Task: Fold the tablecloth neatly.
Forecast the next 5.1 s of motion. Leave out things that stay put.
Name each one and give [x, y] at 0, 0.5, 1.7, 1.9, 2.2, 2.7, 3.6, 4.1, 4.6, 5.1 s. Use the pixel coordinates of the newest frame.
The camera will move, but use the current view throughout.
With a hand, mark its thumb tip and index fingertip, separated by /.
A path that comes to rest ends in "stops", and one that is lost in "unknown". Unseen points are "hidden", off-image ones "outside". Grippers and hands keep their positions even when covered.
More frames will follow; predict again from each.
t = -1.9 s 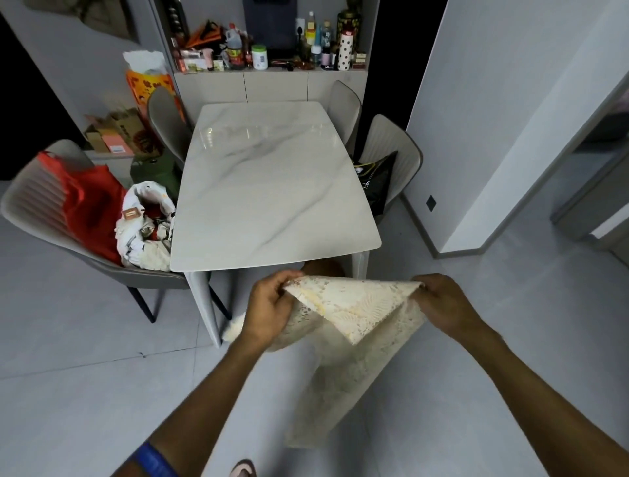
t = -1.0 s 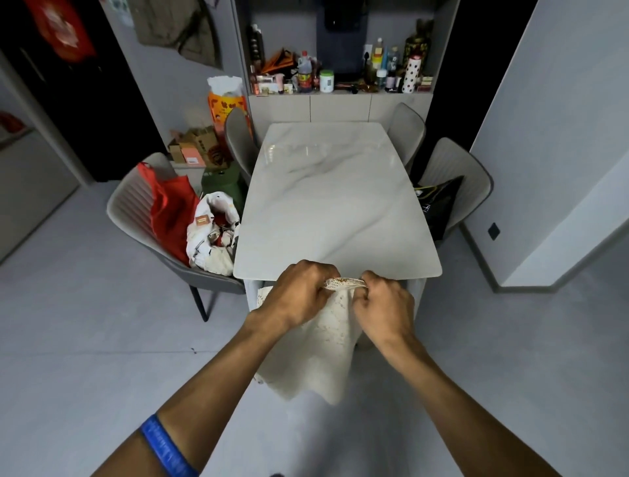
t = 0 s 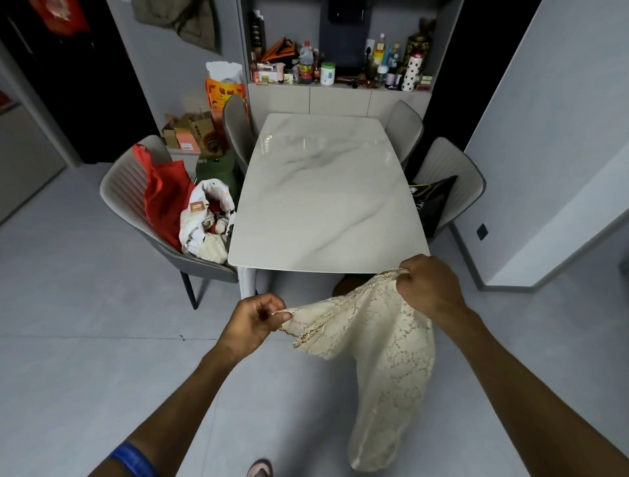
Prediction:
cream lace tablecloth: [378, 349] [382, 361] [362, 351] [354, 338] [320, 349] [321, 327] [332, 293] [329, 289] [344, 274] [318, 267]
left hand: [289, 315]/[285, 314] [363, 351]/[345, 332] [351, 313]/[349, 319] [343, 313]/[348, 314] [321, 307]/[334, 304] [281, 274]/[294, 272] [245, 250]/[249, 237] [259, 253]/[259, 247] [265, 231]/[263, 235] [251, 218]/[253, 223]
right hand: [410, 280]/[416, 288] [412, 288]/[410, 295] [394, 357]/[387, 317] [360, 345]/[363, 314] [346, 317]/[343, 302] [381, 343]/[385, 327] [404, 261]/[411, 263] [409, 249]/[406, 239] [424, 224]/[415, 232] [395, 204]/[384, 212]

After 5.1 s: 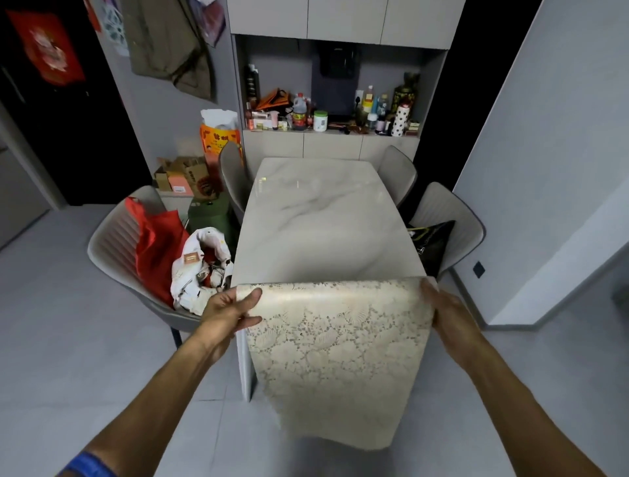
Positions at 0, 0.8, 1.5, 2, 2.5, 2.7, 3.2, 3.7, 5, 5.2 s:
cream lace tablecloth: [339, 354] [325, 228] [327, 162] [315, 245] [314, 242] [313, 242] [313, 239] [312, 237] [316, 236] [317, 247]
left hand: [263, 301]/[263, 301] [288, 159]/[285, 165] [289, 189]/[292, 186] [278, 290]/[278, 288] [281, 248]/[277, 245] [284, 233]/[279, 228] [286, 226]/[283, 229] [285, 221]/[280, 218] [297, 226]/[297, 222] [294, 252]/[295, 242]
right hand: [419, 281]/[405, 287] [383, 165]/[383, 173] [378, 187]/[378, 185] [357, 284]/[360, 288] [344, 247]/[349, 245] [341, 245]/[345, 239] [338, 245]/[342, 240] [341, 236]/[348, 232] [333, 241]/[335, 236] [331, 257]/[333, 248]

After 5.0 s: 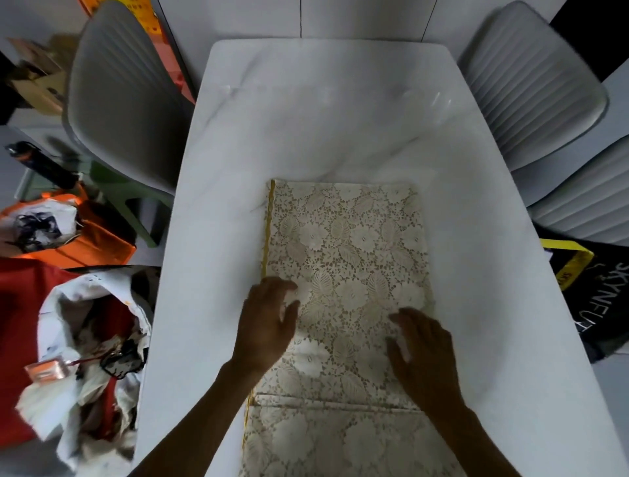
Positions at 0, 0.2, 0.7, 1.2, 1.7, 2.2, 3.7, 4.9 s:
cream lace tablecloth: [346, 329] [348, 351] [363, 388] outside [349, 380] [350, 372] [343, 372] [368, 413]
left hand: [296, 303]/[294, 285] [291, 374]/[293, 335] outside/[287, 437] outside [257, 456]/outside outside/[231, 464] [264, 418]/[241, 392] outside
right hand: [389, 341]/[393, 316] [385, 387]/[386, 350] outside outside [447, 433]/[449, 429] [447, 454]/[464, 450] [439, 369]/[445, 365] outside

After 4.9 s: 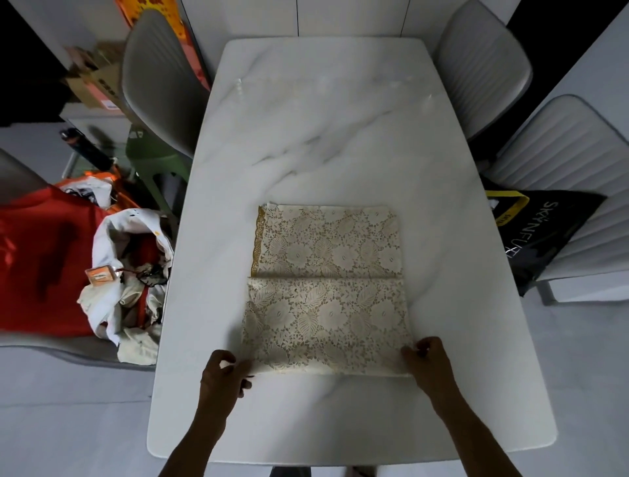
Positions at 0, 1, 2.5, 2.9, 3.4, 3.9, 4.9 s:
cream lace tablecloth: [328, 290] [338, 288] [339, 308] [341, 310] [338, 293] [337, 289] [334, 273]
left hand: [244, 367]/[237, 362] [282, 288]/[282, 271] [287, 363]/[322, 334] [303, 368]/[323, 340] [305, 325]/[299, 340] [300, 305]/[293, 314] [292, 295]/[299, 294]
right hand: [405, 354]/[414, 353] [387, 265]/[394, 261] [382, 392]/[375, 370] [393, 399]/[376, 363] [376, 323]/[374, 319] [376, 297]/[390, 300] [383, 307]/[374, 285]

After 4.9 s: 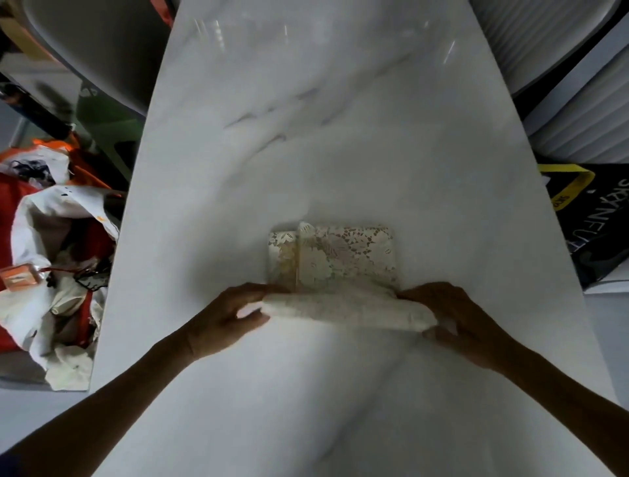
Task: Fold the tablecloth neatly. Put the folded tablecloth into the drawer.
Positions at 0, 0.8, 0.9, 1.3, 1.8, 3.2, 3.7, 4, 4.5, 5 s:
cream lace tablecloth: [339, 280] [324, 250] [316, 251] [315, 251] outside hidden hidden hidden hidden outside
left hand: [277, 316]/[288, 311] [293, 236]/[277, 275] [291, 237]/[275, 268] [296, 224]/[283, 243] outside/[165, 473] unknown
right hand: [410, 331]/[396, 298] [369, 235]/[388, 211] [336, 243]/[344, 213] [325, 253]/[330, 221] [376, 375]/[359, 375] unknown

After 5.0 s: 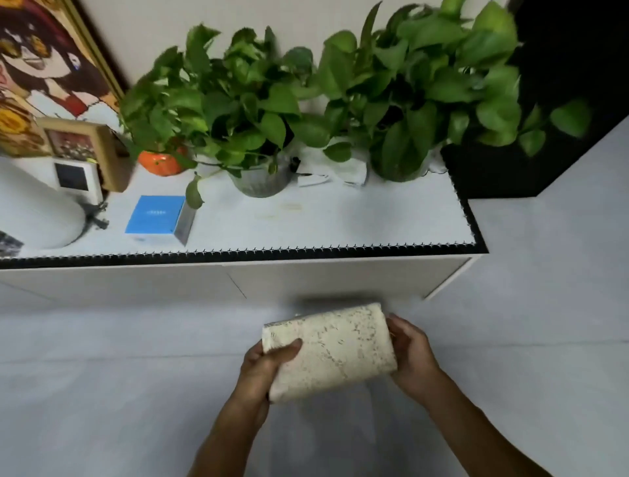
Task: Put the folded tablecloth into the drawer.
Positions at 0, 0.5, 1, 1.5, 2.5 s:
cream lace tablecloth: [329, 351] [289, 329] [332, 293] [343, 314] [343, 278]
light grey cabinet drawer: [346, 278] [361, 285] [348, 340] [348, 362] [345, 297]
left hand: [302, 348]/[298, 337] [257, 335]/[260, 318] [288, 284]/[296, 270] [307, 303]/[312, 305] [302, 257]/[295, 285]
right hand: [386, 318]/[367, 320] [386, 303]/[381, 300] [423, 317]/[416, 313] [383, 311]/[379, 311] [373, 319]/[377, 316]

